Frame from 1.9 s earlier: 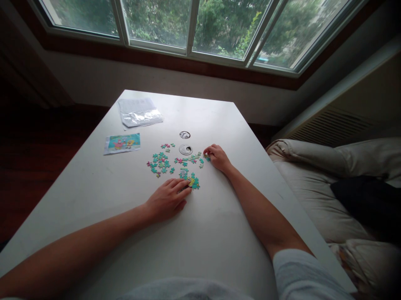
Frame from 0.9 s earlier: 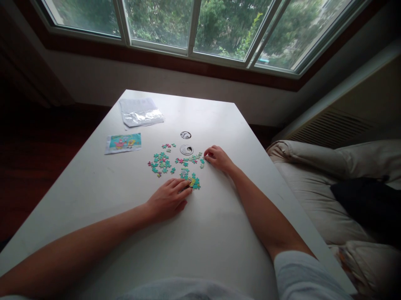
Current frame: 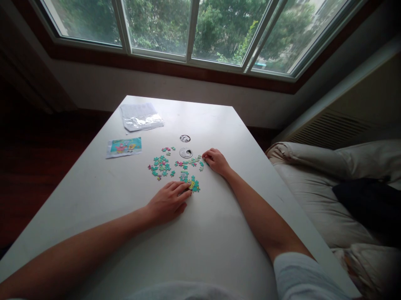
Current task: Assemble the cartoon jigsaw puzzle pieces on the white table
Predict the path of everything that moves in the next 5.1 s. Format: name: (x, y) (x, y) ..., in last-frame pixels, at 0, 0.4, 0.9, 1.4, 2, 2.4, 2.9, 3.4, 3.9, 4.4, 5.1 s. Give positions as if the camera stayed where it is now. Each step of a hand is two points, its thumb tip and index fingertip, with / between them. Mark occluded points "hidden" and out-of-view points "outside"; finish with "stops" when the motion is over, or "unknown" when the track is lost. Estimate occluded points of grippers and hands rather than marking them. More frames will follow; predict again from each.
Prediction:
left hand: (185, 203)/(193, 194) (185, 203)/(193, 194) (185, 202)/(194, 193) (187, 203)/(197, 192) (189, 201)/(195, 194) (187, 196)/(194, 189) (171, 173)/(174, 171) (151, 169)/(159, 168) (150, 164)/(153, 163) stops
right hand: (207, 158)/(203, 159) (206, 158)/(203, 159) (207, 158)/(203, 159) (206, 159)/(205, 159) (204, 168)/(203, 167) (203, 166)/(202, 166) (201, 165)/(199, 166) (188, 179)/(187, 173) (195, 166)/(193, 165) (195, 165)/(194, 165) (199, 163)/(197, 164)

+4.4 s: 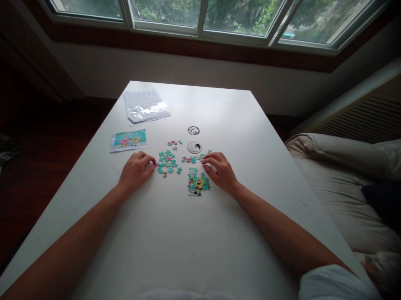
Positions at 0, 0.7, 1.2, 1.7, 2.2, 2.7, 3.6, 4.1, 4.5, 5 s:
pink and teal puzzle piece: (155, 164) (155, 164) (158, 165) (187, 179) (190, 183) (191, 186) (190, 183) stops
left hand: (155, 165)/(155, 163) (154, 165)/(157, 163) (157, 167)/(157, 166) (187, 178)/(187, 179) (188, 181)/(189, 182) (189, 182)/(189, 183) (194, 198)/(196, 192) (195, 204)/(200, 193) (200, 212)/(204, 203) (199, 210)/(203, 203)
right hand: (204, 166)/(202, 166) (209, 164)/(206, 165) (197, 178)/(195, 176) (197, 180)/(193, 175) (196, 180)/(193, 176) (196, 179)/(192, 177) (215, 158)/(211, 158) (188, 161)/(186, 157) (184, 161)/(183, 157) (189, 163)/(186, 159)

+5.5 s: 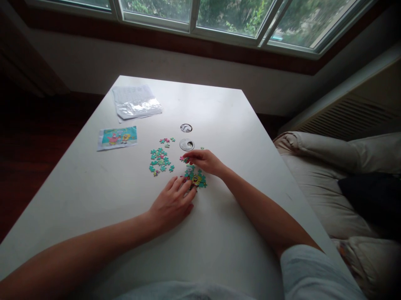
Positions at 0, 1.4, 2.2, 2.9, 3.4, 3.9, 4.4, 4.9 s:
pale pink and teal puzzle piece: (185, 156) (190, 150) (182, 171) stops
left hand: (192, 203)/(197, 190) (190, 203)/(196, 189) (190, 203)/(195, 191) (189, 203)/(196, 191) (189, 203)/(196, 191) (190, 203)/(196, 191) (197, 219)/(200, 211) (195, 216)/(201, 206)
right hand: (189, 161)/(182, 158) (191, 153)/(191, 148) (184, 170)/(181, 170) (183, 169)/(182, 170) (184, 165)/(182, 167) (182, 160)/(181, 157) (183, 160)/(180, 158) (182, 162)/(183, 162)

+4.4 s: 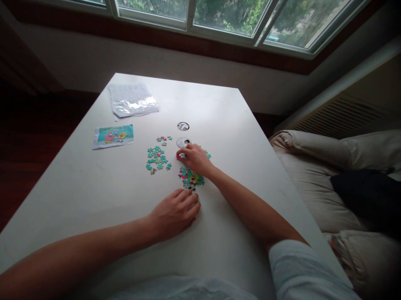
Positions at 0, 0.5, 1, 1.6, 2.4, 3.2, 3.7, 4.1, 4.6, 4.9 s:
bright pink puzzle piece: (180, 156) (178, 159) (178, 169) (178, 171) (178, 169) (177, 169) stops
left hand: (194, 215)/(197, 208) (192, 212)/(198, 203) (191, 208)/(195, 200) (190, 209)/(195, 201) (190, 209)/(194, 201) (173, 170)/(173, 169) stops
right hand: (180, 158)/(178, 155) (179, 159)/(180, 159) (179, 168)/(178, 166) (180, 171)/(176, 174) (179, 171)/(181, 171) (178, 168)/(180, 168) (182, 161)/(182, 163) (184, 160)/(184, 162) (183, 161)/(183, 163) (186, 157)/(186, 159)

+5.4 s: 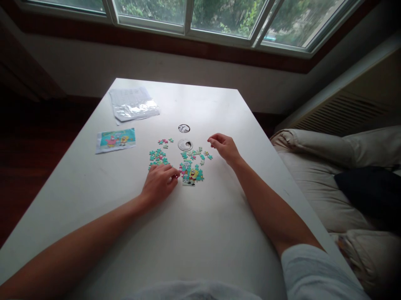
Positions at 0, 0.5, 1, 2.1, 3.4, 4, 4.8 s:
bright pink puzzle piece: (178, 174) hidden hidden (171, 187) (171, 187) hidden hidden
pink and green puzzle piece: (165, 141) (165, 141) (165, 141) (167, 140) (181, 169) (184, 174) (186, 177)
left hand: (175, 177)/(179, 179) (178, 182)/(177, 185) (177, 179)/(175, 181) (166, 140)/(167, 140) (180, 166)/(182, 165) (184, 174)/(184, 175) (183, 179)/(184, 179)
right hand: (209, 140)/(209, 142) (202, 148)/(201, 149) (198, 152)/(197, 153) (199, 150)/(197, 152) (199, 151)/(197, 153) (198, 151)/(196, 152) (189, 164)/(188, 161)

